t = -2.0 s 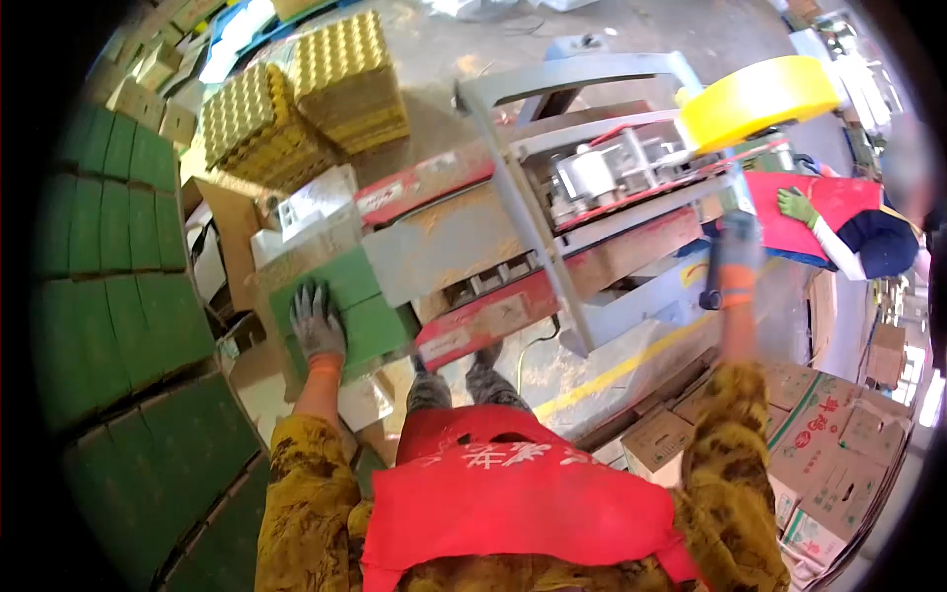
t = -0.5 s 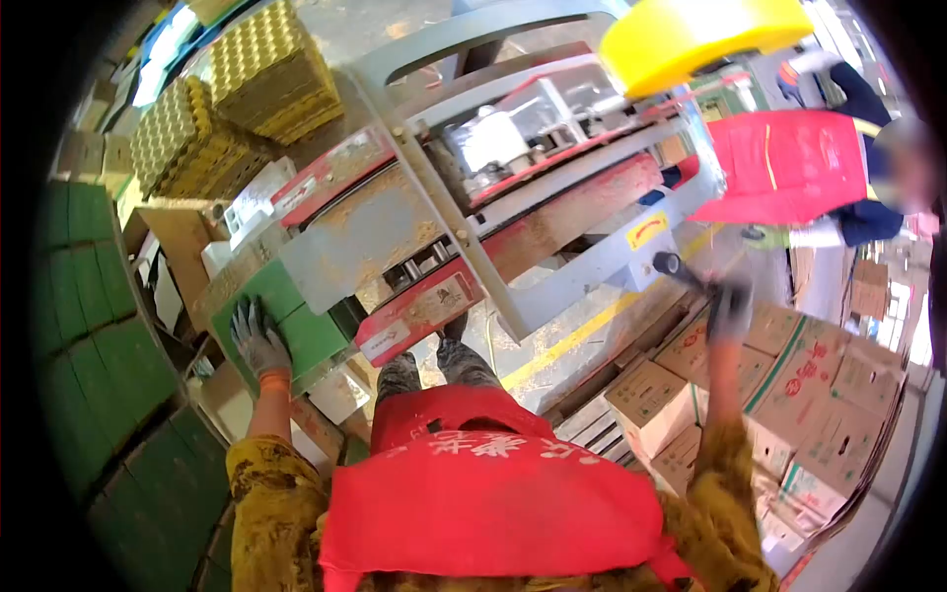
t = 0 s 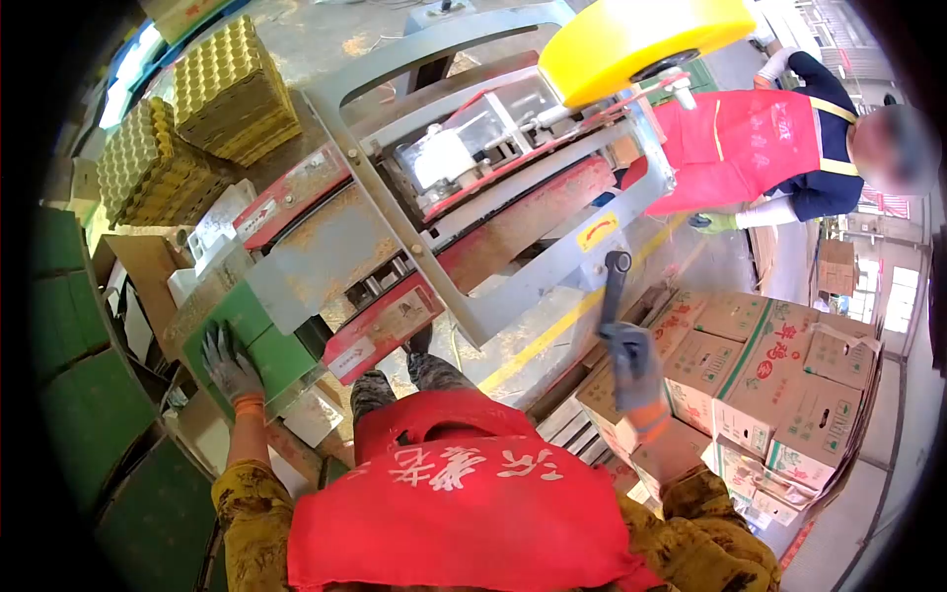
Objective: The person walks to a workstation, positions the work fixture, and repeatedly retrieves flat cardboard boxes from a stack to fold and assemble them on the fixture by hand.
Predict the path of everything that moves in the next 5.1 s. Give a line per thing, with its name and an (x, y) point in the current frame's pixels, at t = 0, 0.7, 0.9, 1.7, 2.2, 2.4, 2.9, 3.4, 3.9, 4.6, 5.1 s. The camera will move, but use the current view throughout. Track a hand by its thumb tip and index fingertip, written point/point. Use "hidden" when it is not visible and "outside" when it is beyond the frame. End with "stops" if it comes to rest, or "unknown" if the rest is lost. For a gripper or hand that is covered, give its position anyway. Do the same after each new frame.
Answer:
black crank handle: (613, 296) (632, 236) (616, 292) (630, 281) (624, 230) (635, 241) (623, 225) (603, 225) (564, 248) (555, 260) (624, 226)
right hand: (630, 318)/(626, 310) (649, 221)/(643, 219) (633, 329)/(629, 321) (651, 280)/(647, 274) (646, 188)/(647, 188) (664, 219)/(664, 218) (640, 195)/(639, 195) (606, 194)/(608, 186) (555, 243)/(552, 235) (547, 257)/(543, 247) (640, 189)/(640, 187)

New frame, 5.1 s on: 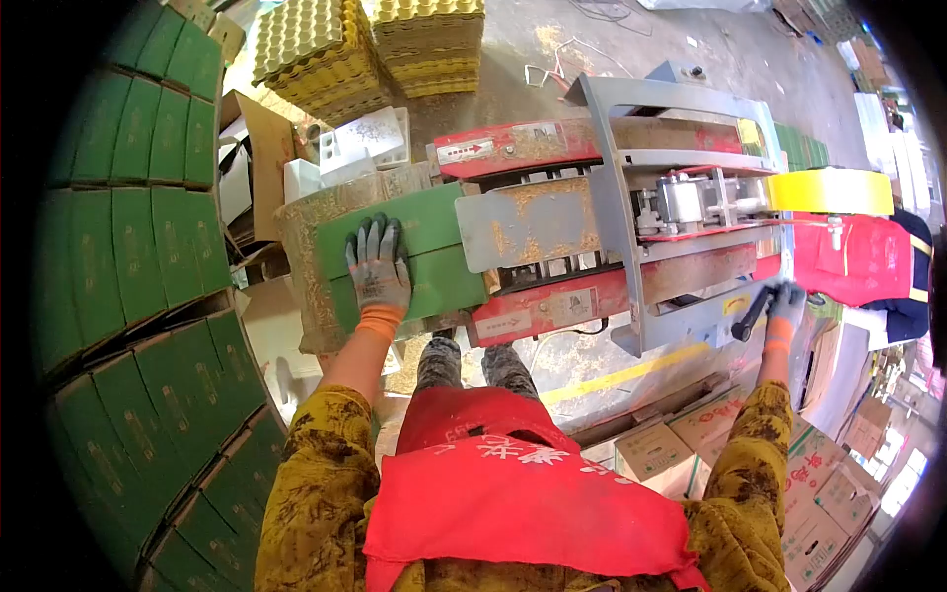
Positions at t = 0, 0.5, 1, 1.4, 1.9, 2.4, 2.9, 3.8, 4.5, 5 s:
black crank handle: (755, 311) (756, 331) (756, 330) (752, 326) (742, 343) (733, 343) (750, 329) stops
green cardboard box: (402, 260) (404, 256) (487, 233) (842, 264) stops
left hand: (398, 260)/(391, 224) (399, 261)/(401, 226) (418, 239)/(401, 213) (407, 283)/(390, 261) (417, 326)/(404, 301) (436, 330)/(428, 298) (452, 340)/(445, 307) (456, 365)/(441, 343) (331, 353)/(332, 335) (370, 340)/(371, 321)
right hand: (783, 287)/(783, 286) (787, 321)/(786, 321) (784, 323)/(786, 322) (782, 321)/(785, 319) (764, 363)/(768, 363) (708, 367)/(721, 360) (726, 316)/(736, 314) (747, 323)/(759, 305) (503, 369)/(503, 337) (724, 309)/(738, 295)

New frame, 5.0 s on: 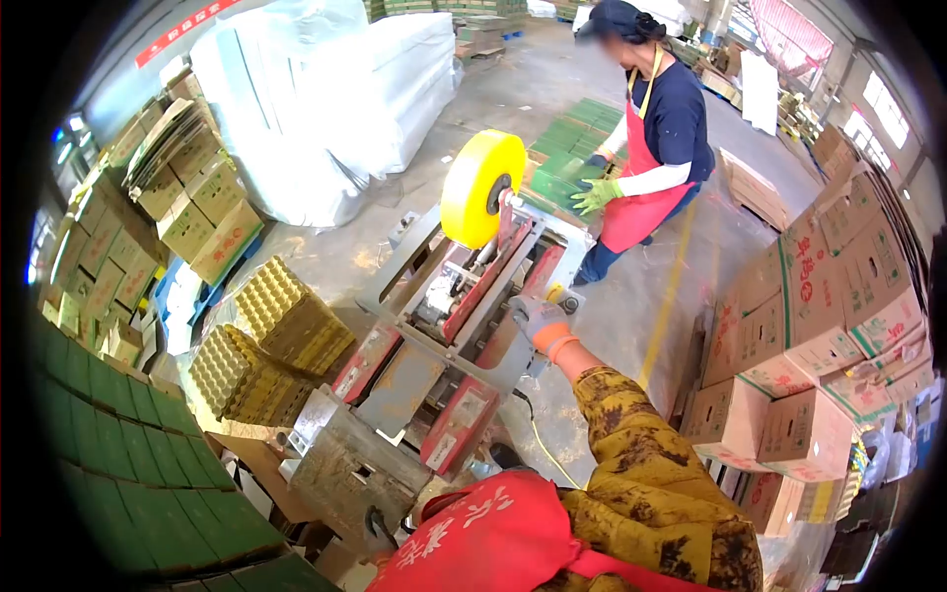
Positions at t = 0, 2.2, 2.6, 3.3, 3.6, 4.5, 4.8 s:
green cardboard box: hidden (275, 336) (353, 477) (369, 454) (384, 420) hidden hidden
green cardboard box: hidden hidden hidden hidden hidden (109, 380) (293, 463)
left hand: (374, 512)/(372, 504) (284, 530)/(262, 526) (345, 521)/(324, 519) (363, 490)/(330, 483) (344, 487)/(332, 477) (249, 547)/(231, 546) (314, 534)/(298, 524)
right hand: (515, 316)/(515, 300) (284, 403)/(272, 384) (401, 475)/(386, 457) (371, 479)/(352, 457) (334, 477)/(309, 456) (84, 440)/(82, 430) (338, 461)/(324, 453)

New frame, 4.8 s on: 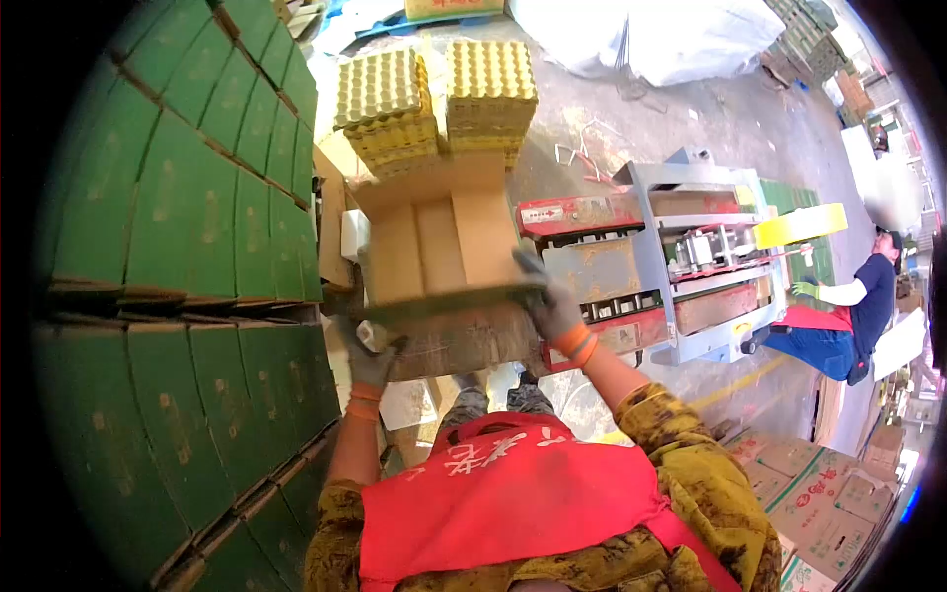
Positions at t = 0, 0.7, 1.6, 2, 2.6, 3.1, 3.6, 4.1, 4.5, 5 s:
green cardboard box: (441, 247) (505, 283) (652, 284) (652, 284) hidden hidden hidden hidden hidden hidden
left hand: (380, 333)/(365, 307) (455, 322)/(426, 308) (480, 349)/(480, 347) (506, 355)/(501, 355) (498, 378)/(493, 377) (500, 375)/(496, 372) (423, 386)/(428, 384) (332, 284)/(348, 269) (248, 265)/(236, 242) (336, 341)/(311, 317)
right hand: (522, 299)/(516, 279) (493, 327)/(496, 291) (590, 398)/(584, 367) (569, 387)/(563, 363) (587, 396)/(578, 372) (601, 404)/(595, 384) (564, 380)/(566, 356) (83, 208)/(99, 102) unknown

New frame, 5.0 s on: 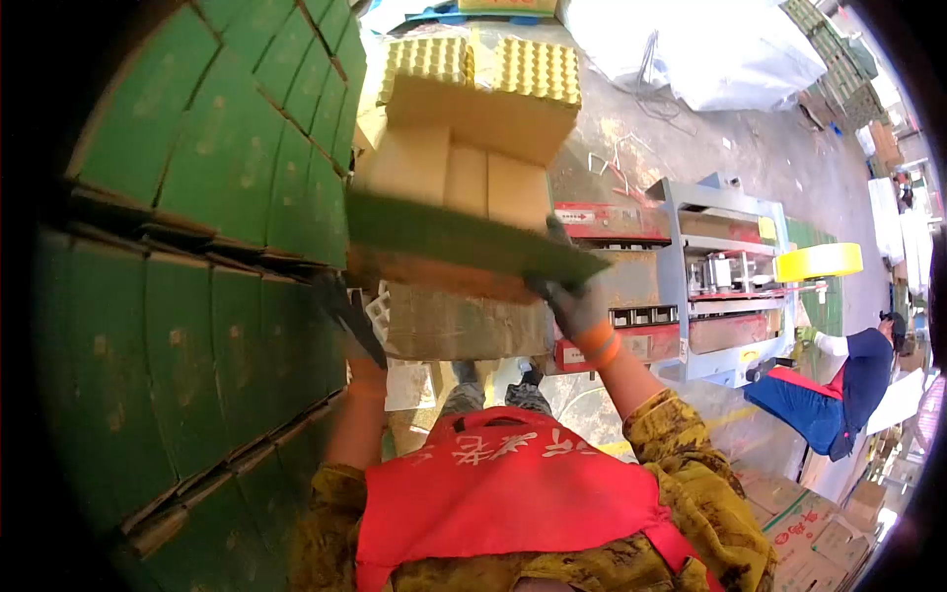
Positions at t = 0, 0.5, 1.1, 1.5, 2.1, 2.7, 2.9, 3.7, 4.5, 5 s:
green cardboard box: (466, 192) (517, 267) (568, 274) (568, 274) (568, 274) hidden hidden hidden hidden hidden
green cardboard box: hidden hidden (121, 120) (128, 96) (480, 233) (533, 268) (578, 265) (578, 265) hidden hidden
green cardboard box: hidden hidden hidden hidden (190, 152) (190, 152) (190, 152) (468, 206) (554, 262) (534, 297)
green cardboard box: hidden hidden hidden hidden hidden hidden hidden (218, 166) (218, 166) (183, 174)
left hand: (357, 308)/(335, 281) (454, 294)/(427, 272) (467, 299)/(459, 286) (315, 257)/(306, 237) (410, 312)/(385, 285) (486, 304)/(461, 285) (473, 303)/(460, 289) (407, 315)/(373, 286) (485, 303)/(465, 289) (328, 262)/(316, 249)
right hand: (537, 282)/(546, 239) (534, 243)/(555, 200) (452, 260)/(454, 206) unknown

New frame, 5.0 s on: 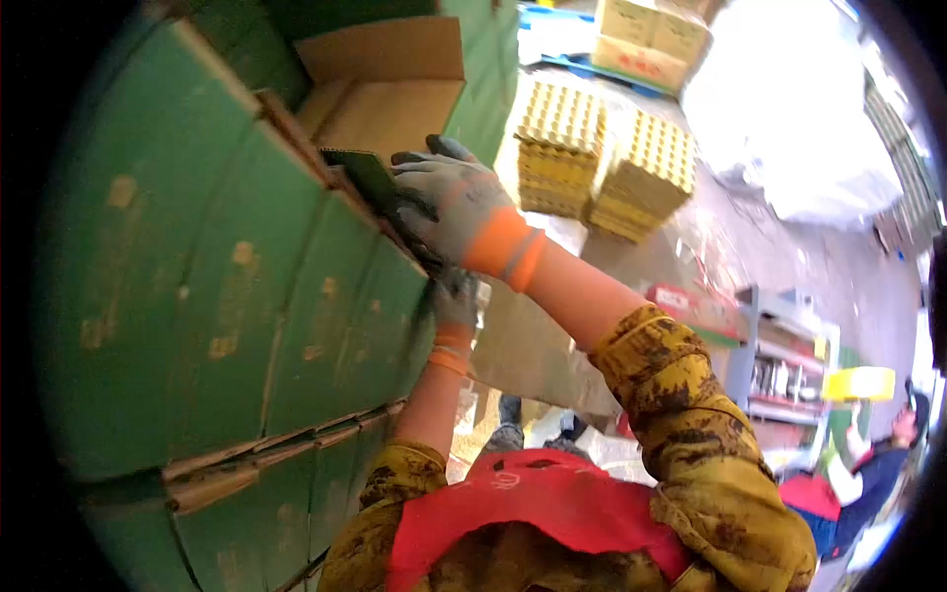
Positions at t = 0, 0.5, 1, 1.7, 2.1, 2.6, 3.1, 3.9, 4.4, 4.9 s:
green cardboard box: (388, 126) (603, 334) (620, 339) (697, 353) (697, 353) hidden hidden hidden hidden hidden
green cardboard box: (462, 183) (462, 183) (462, 183) (441, 161) (614, 320) (637, 328) (683, 341) (683, 341) hidden hidden
green cardboard box: (463, 216) (463, 216) (463, 216) (463, 216) (463, 216) (463, 216) (463, 216) (608, 321) (650, 337) (677, 345)
green cardboard box: (472, 235) (472, 235) (472, 235) (472, 235) (472, 235) (472, 235) (472, 235) (472, 235) (472, 235) (427, 219)
left hand: (470, 271)/(457, 254) (535, 367)/(520, 322) (570, 356)/(548, 334) (480, 291)/(468, 277) (534, 364)/(511, 319) (558, 349)/(539, 331) (484, 320)/(480, 305) (545, 347)/(528, 319) (591, 354)/(579, 337) (456, 338)/(446, 324)
right hand: (418, 213)/(406, 182) (636, 397)/(639, 376) (609, 366)/(622, 335) (465, 249)/(449, 227) (629, 391)/(630, 371) (601, 353)/(615, 323) (500, 290)/(496, 240) (634, 380)/(649, 351) (619, 358)/(627, 329) (460, 281)/(443, 264)

